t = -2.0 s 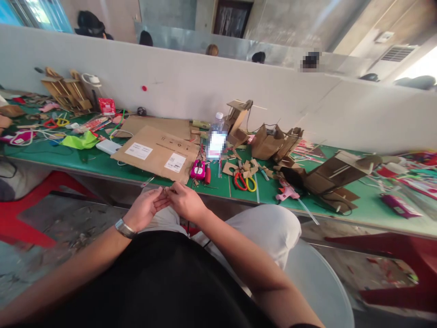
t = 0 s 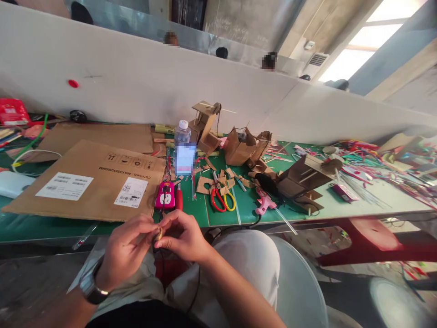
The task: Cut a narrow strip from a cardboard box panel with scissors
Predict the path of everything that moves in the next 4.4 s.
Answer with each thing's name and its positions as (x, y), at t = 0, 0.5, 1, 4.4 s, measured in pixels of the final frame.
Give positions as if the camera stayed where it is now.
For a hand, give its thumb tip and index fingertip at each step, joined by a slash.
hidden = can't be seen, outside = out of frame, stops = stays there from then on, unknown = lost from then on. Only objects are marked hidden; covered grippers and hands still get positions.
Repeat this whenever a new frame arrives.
large cardboard box panel: (92, 182) (92, 182) (92, 182) (85, 173)
small cardboard piece: (158, 236) (168, 203) (215, 177) hidden
left hand: (156, 232)/(158, 235) (146, 222)/(160, 206) (91, 209)/(88, 204) (82, 205)/(96, 198)
right hand: (155, 249)/(157, 228) (172, 208)/(167, 206) (215, 179)/(217, 177) (217, 197)/(217, 190)

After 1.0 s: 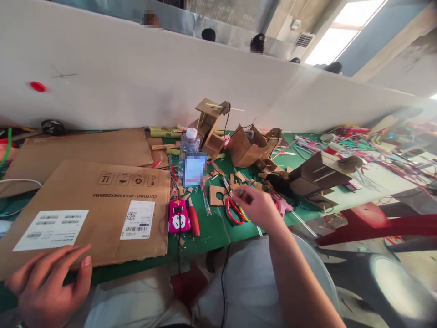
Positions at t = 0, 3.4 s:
large cardboard box panel: (92, 214) (76, 223)
left hand: (90, 254)/(86, 250) (80, 282)/(97, 257)
right hand: (233, 195)/(233, 191) (235, 213)/(233, 203)

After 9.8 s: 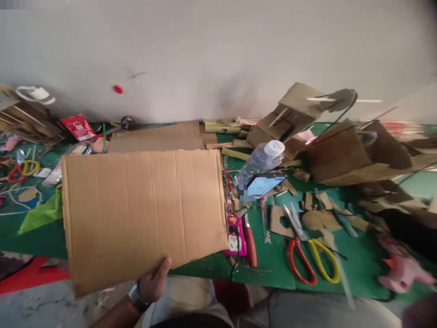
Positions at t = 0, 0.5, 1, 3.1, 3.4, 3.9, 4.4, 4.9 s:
large cardboard box panel: (145, 214) (133, 211) (118, 227) (117, 220) (115, 222) (75, 259) (92, 225) (100, 242)
red and yellow scissors: (307, 251) (307, 251) (307, 251) (307, 251) (307, 251) (308, 254) outside (228, 310)
thin red stick in clear wrapper: hidden hidden hidden hidden hidden hidden outside (221, 279)
left hand: (162, 259)/(164, 258) (164, 255)/(171, 244) (167, 262)/(174, 265) (165, 253)/(177, 252) (165, 250)/(177, 248) (149, 266)/(169, 251) (99, 237)/(97, 289) (98, 265)/outside

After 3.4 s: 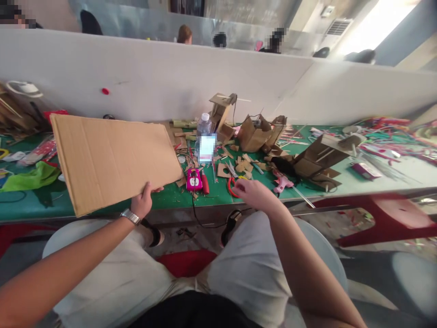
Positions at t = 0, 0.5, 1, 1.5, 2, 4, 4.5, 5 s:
large cardboard box panel: (116, 160) (102, 156) (128, 115) (133, 118) (113, 138) hidden (142, 155) (145, 149)
red and yellow scissors: (235, 183) (240, 183) (224, 173) (185, 163) (251, 148) (192, 198) (212, 178) (212, 176)
thin red stick in clear wrapper: hidden hidden (206, 177) (180, 143) (236, 137) (220, 153) stops
left hand: (151, 182)/(159, 189) (144, 170)/(155, 173) (122, 135)/(130, 138) (123, 146)/(132, 157) (133, 156)/(136, 156) unknown
right hand: (233, 192)/(235, 194) (242, 189)/(244, 176) (205, 180)/(213, 170) (164, 162)/(178, 160) (237, 147)/(244, 147) (185, 192)/(180, 201) (202, 171)/(200, 171) (196, 172)/(200, 168)

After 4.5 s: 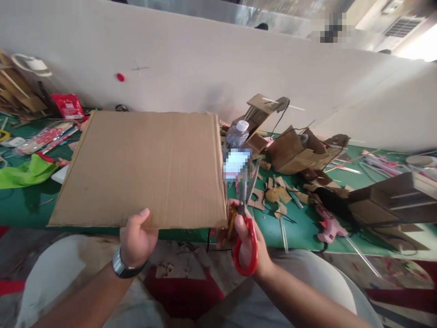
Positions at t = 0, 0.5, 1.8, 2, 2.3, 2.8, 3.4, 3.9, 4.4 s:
large cardboard box panel: (147, 169) (152, 164) (135, 162) (133, 162) (132, 157) (121, 157) (158, 160) (143, 173) (123, 180)
red and yellow scissors: (243, 223) (245, 221) (236, 238) (235, 236) (233, 237) (232, 242) (249, 222) (244, 221) (219, 265)
left hand: (146, 206)/(158, 205) (172, 216)/(168, 216) (182, 215)/(178, 218) (179, 215)/(170, 210) (177, 211)/(165, 200) (171, 208)/(167, 214) (161, 201)/(166, 198) (181, 207)/(173, 203) (159, 193)/(164, 206)
right hand: (233, 215)/(225, 205) (223, 216)/(227, 202) (214, 229)/(219, 209) (212, 232)/(217, 208) (211, 236)/(215, 215) (208, 239)/(214, 199) (227, 215)/(228, 208) (230, 213)/(225, 204) (203, 267)/(201, 256)

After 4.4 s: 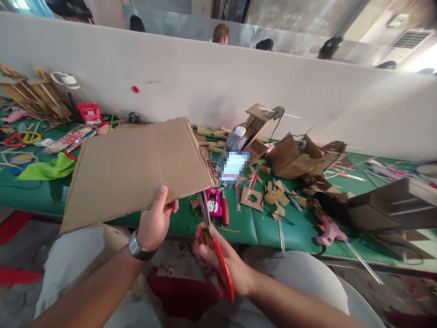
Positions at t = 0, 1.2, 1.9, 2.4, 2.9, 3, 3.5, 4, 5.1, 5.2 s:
large cardboard box panel: (137, 171) (143, 173) (146, 174) (146, 174) (144, 172) (144, 169) (144, 171) (143, 175) (157, 172) (158, 172)
red and yellow scissors: (214, 246) (203, 247) (203, 246) (202, 243) (200, 247) (200, 248) (200, 250) (197, 252) (202, 245) (202, 244)
left hand: (165, 184)/(169, 197) (182, 202)/(179, 227) (183, 201)/(179, 228) (184, 201)/(179, 228) (182, 206)/(180, 230) (182, 204)/(179, 229) (179, 197)/(175, 226) (180, 202)/(175, 227) unknown
right hand: (199, 244)/(198, 241) (199, 239)/(186, 245) (196, 240)/(189, 248) (196, 241)/(191, 248) unknown

